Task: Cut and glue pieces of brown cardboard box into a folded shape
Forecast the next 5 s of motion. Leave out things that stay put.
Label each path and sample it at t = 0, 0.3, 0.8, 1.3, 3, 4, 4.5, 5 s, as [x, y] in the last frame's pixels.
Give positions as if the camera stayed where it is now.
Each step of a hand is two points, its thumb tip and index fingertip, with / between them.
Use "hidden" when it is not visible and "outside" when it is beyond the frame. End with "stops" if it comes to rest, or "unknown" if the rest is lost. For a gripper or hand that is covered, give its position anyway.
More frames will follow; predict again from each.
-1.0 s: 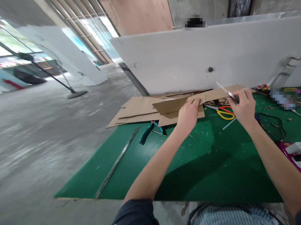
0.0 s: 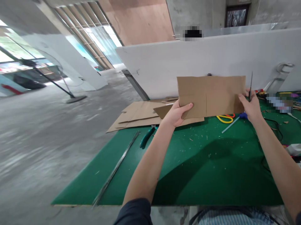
large brown cardboard sheet: [212, 97] [213, 101] [213, 101] [213, 109] [212, 108] [229, 117] stops
utility knife: [251, 89] [248, 95] [251, 91] [244, 86] [258, 91] [216, 110] stops
left hand: [192, 105]/[192, 97] [194, 105]/[194, 97] [192, 107]/[191, 100] [197, 112]/[197, 110] [192, 112]/[193, 109] [207, 124]/[209, 117] [206, 119]/[208, 115] [206, 117]/[208, 113]
right hand: [238, 96]/[242, 90] [237, 101]/[236, 101] [239, 99]/[237, 98] [237, 106]/[234, 105] [257, 105]/[252, 100] [222, 129]/[218, 114] [220, 125]/[216, 112] [220, 124]/[216, 111]

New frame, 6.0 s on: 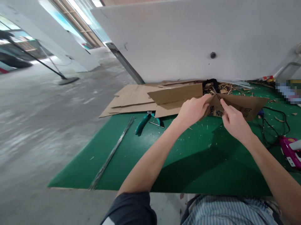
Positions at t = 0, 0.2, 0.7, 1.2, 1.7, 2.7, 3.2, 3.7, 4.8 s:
utility knife: [218, 97] [218, 97] [218, 97] [219, 99] [219, 101] [220, 104] [221, 106] [221, 107] [223, 110]

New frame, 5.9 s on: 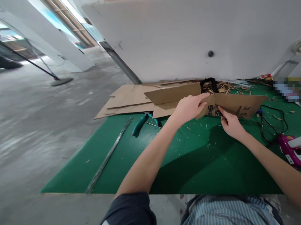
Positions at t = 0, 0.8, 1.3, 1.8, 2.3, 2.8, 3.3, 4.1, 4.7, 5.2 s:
large brown cardboard sheet: [233, 104] [233, 104] [234, 105] [235, 109] [235, 112] [229, 85] [235, 94] [228, 75] [231, 100] [227, 110]
small printed cardboard piece: hidden hidden [204, 110] [206, 127] stops
utility knife: [221, 112] [221, 111] [224, 119] [225, 122] [225, 119] [245, 102] [252, 102] [251, 110] [250, 116] [249, 110]
right hand: [223, 118]/[217, 107] [224, 120]/[218, 108] [225, 124]/[219, 113] [225, 126]/[218, 116] [226, 127]/[222, 114] [242, 113]/[251, 99] [242, 109]/[254, 99] unknown

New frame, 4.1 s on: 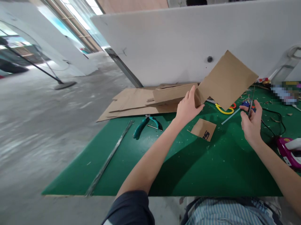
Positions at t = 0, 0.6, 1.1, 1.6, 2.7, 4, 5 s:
large brown cardboard sheet: [226, 80] [228, 103] [225, 113] [237, 102] [237, 95] [236, 90] [234, 92]
small printed cardboard piece: [204, 129] [204, 129] [204, 129] [209, 127] [230, 110] [228, 98] [209, 95]
utility knife: [248, 113] [248, 119] [247, 113] [253, 120] [251, 122] [246, 123] [244, 125]
left hand: [202, 105]/[195, 86] [200, 115]/[198, 93] [200, 122]/[199, 99] [213, 135]/[203, 121] [225, 125]/[229, 105] [221, 111]/[218, 101] [213, 103]/[212, 102]

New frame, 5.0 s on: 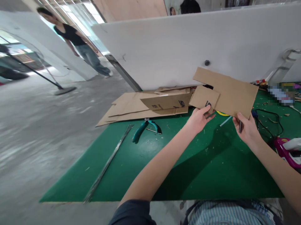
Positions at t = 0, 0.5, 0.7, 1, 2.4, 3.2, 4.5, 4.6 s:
large brown cardboard sheet: [230, 94] [231, 97] [227, 85] [229, 97] [242, 107] [231, 104] [212, 102] [213, 102]
small printed cardboard piece: [205, 99] [212, 101] [212, 99] [212, 101] [222, 117] [210, 119] [200, 113] [200, 112]
utility knife: [241, 126] [237, 130] [246, 117] hidden [247, 102] [231, 103] [217, 102] [215, 104]
left hand: [210, 106]/[209, 104] [217, 112]/[216, 107] [216, 111]/[214, 103] [209, 112]/[210, 104] [216, 112]/[217, 103] [211, 110]/[213, 110] [203, 105]/[198, 109] [203, 104]/[198, 109]
right hand: [238, 114]/[244, 109] [231, 118]/[234, 115] [246, 108]/[247, 109] unknown

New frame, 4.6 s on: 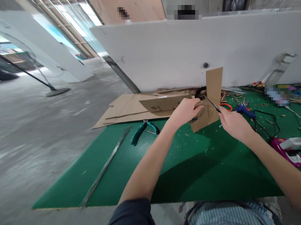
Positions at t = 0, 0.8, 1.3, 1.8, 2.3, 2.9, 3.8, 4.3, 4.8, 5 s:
utility knife: [214, 106] [210, 103] [210, 103] [207, 101] [209, 103] [208, 103] [208, 104] [209, 109] stops
right hand: [221, 115]/[219, 106] [225, 123]/[212, 104] [223, 123]/[211, 105] [219, 121]/[209, 103] [220, 124]/[211, 107] [219, 124]/[210, 106] [220, 123]/[209, 106] [220, 129]/[211, 113] [219, 124]/[209, 108] [220, 126]/[210, 110]

